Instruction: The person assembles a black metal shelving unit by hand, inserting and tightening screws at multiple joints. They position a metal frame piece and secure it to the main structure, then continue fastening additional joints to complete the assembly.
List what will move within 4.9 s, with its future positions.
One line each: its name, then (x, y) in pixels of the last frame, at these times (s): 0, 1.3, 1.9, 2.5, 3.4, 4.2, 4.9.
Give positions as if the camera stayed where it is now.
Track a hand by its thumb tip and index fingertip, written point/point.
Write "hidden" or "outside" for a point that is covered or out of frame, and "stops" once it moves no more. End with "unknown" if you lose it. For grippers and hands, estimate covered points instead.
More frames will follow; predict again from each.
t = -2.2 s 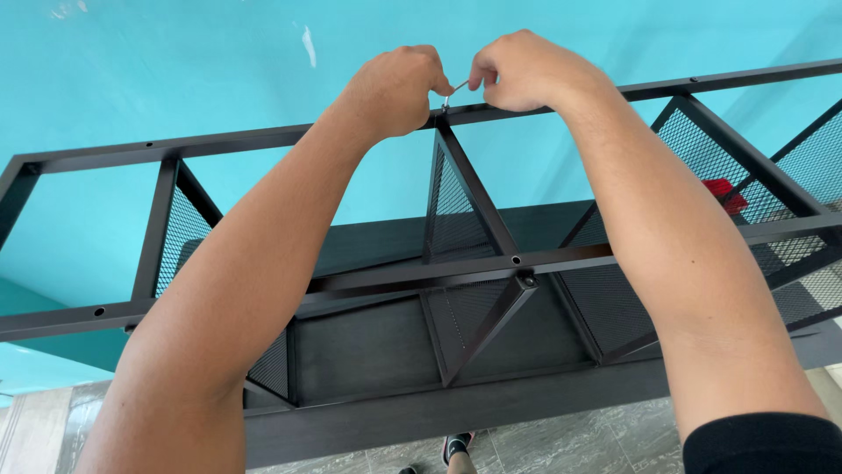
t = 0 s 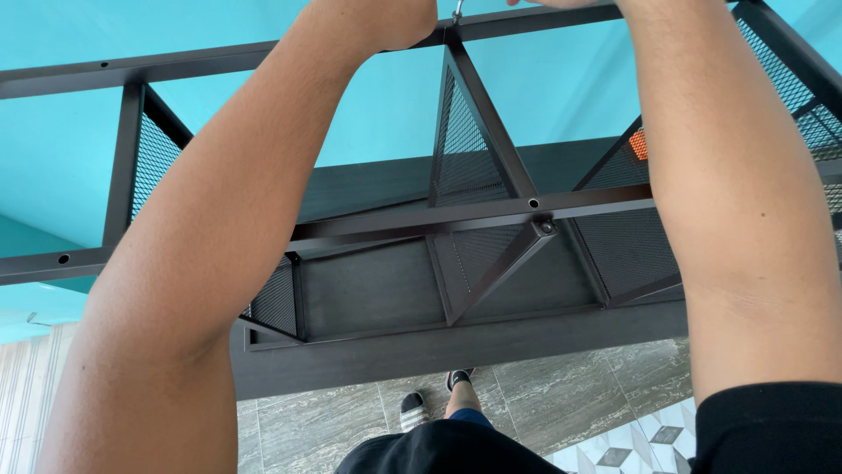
silver hex key: (459, 5) (455, 18) (446, 22) outside (436, 3) (436, 7) outside
black screw: (457, 18) (454, 28) (450, 28) (443, 16) (443, 16) (436, 15) (441, 10)
right hand: (502, 24)/(487, 14) (488, 39)/(472, 45) (492, 44)/(434, 24) outside outside (477, 26)/(446, 27) (500, 2)/outside

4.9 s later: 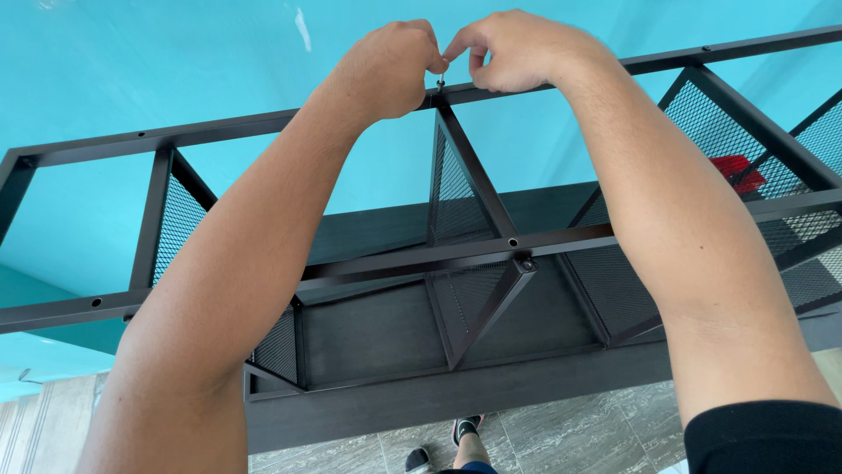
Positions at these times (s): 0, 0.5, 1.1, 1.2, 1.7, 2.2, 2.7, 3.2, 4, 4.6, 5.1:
silver hex key: hidden (492, 46) (465, 73) (465, 74) (499, 42) hidden hidden hidden hidden hidden hidden
black screw: (441, 84) (440, 86) (442, 85) (442, 86) (440, 83) (444, 84) (443, 88) (444, 92) (446, 82) (450, 76) (443, 67)
left hand: (398, 79)/(436, 71) (402, 75)/(434, 69) (423, 75)/(421, 80) (420, 78)/(423, 79) (403, 81)/(445, 66) (402, 72)/(439, 68) (407, 75)/(440, 68) (414, 75)/(432, 66) (406, 70)/(423, 65) (406, 84)/(417, 87) (388, 113)/(389, 118)
right hand: (491, 77)/(450, 55) (485, 71)/(462, 66) (478, 98)/(426, 92) (479, 95)/(428, 94) (501, 67)/(476, 65) (487, 78)/(448, 58) (491, 66)/(465, 74) (455, 93)/(438, 92) (452, 72)/(444, 62) (459, 61)/(451, 58) (452, 53)/(444, 47)

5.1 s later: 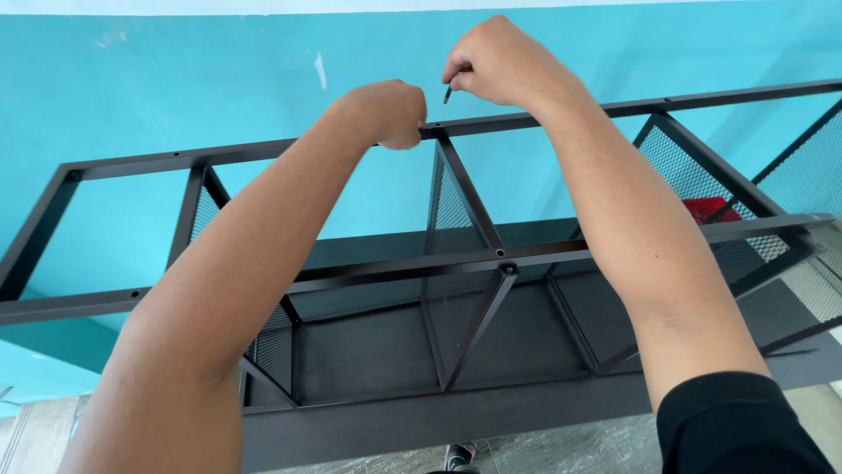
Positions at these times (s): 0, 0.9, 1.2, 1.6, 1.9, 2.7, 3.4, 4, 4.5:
black screw: (447, 95) (495, 169) (583, 356) outside outside outside outside outside (770, 255)
left hand: (394, 134)/(395, 139) (411, 241)/(422, 206) (525, 429)/(522, 392) outside outside outside outside outside outside
right hand: (456, 83)/(449, 78) (523, 174)/(521, 160) (600, 362)/(613, 348) outside outside outside outside outside (788, 261)/(774, 257)

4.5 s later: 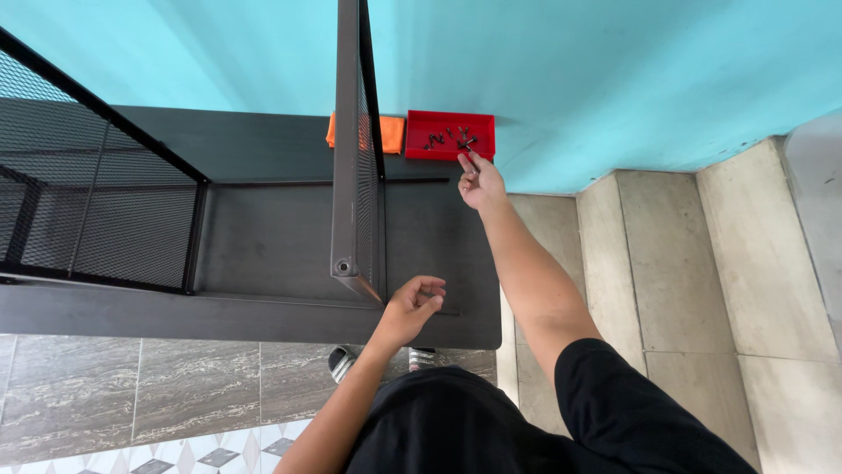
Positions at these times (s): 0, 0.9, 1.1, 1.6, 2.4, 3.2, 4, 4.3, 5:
silver hex key: hidden hidden (297, 393) outside outside hidden hidden hidden hidden
silver hex key: hidden hidden hidden (189, 451) outside outside outside outside hidden
left hand: (439, 299)/(442, 284) (371, 354)/(373, 335) (314, 393)/(314, 373) outside/(169, 457) outside outside outside outside outside
right hand: (477, 159)/(471, 153) (412, 338)/(409, 331) (333, 409)/(331, 394) (190, 456)/(169, 452) outside outside outside outside outside

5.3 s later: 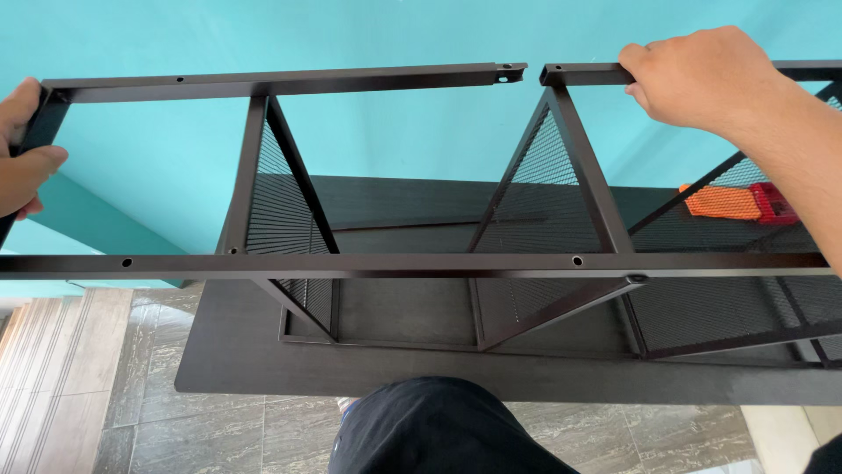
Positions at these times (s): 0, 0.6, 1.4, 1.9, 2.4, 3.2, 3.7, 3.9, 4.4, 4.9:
U-shaped black metal frame piece: (434, 265) (456, 264) (464, 253) (418, 131) (396, 102) (453, 158) (477, 174) (489, 173) (521, 172) (522, 174)
left hand: (55, 150)/(44, 101) (65, 161)/(34, 88) (70, 148)/(58, 103) (22, 105)/(19, 94) outside (234, 90)/(235, 108) (359, 118)/(356, 128) (378, 125)/(371, 140) (410, 141)/(399, 136) (407, 137)/(396, 127)
right hand: (633, 88)/(648, 68) (684, 165)/(690, 154) (777, 268)/(755, 249) (767, 106)/(781, 65) (564, 65)/(570, 44) (516, 139)/(524, 143) (486, 281)/(489, 283) (487, 284)/(490, 287) (474, 275)/(475, 279) (470, 282)/(473, 287)

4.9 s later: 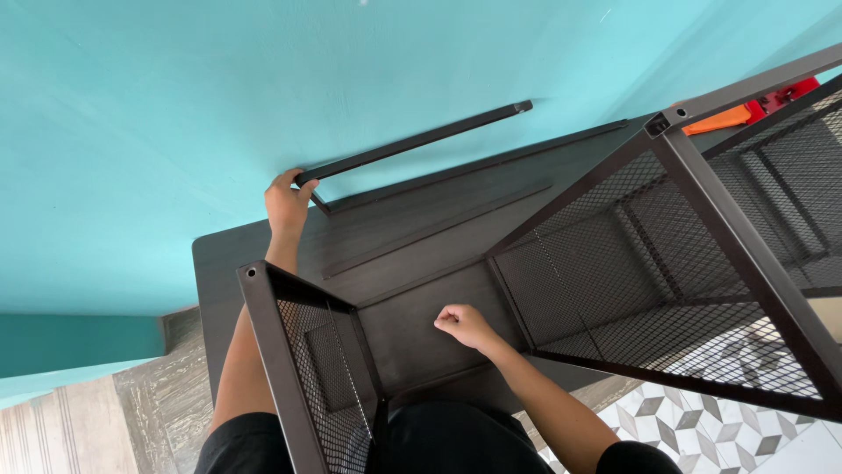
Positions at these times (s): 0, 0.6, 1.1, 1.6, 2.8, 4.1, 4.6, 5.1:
silver hex key: hidden hidden hidden (466, 358) (811, 437) hidden outside outside
left hand: (316, 181)/(299, 172) (325, 172)/(307, 179) (324, 192)/(314, 196) (327, 350)/(328, 351) (799, 464)/(780, 460) outside outside outside
right hand: (436, 323)/(440, 326) (437, 324)/(441, 326) (443, 325)/(446, 325) (464, 359)/(455, 360) (806, 437)/(805, 429) outside outside outside

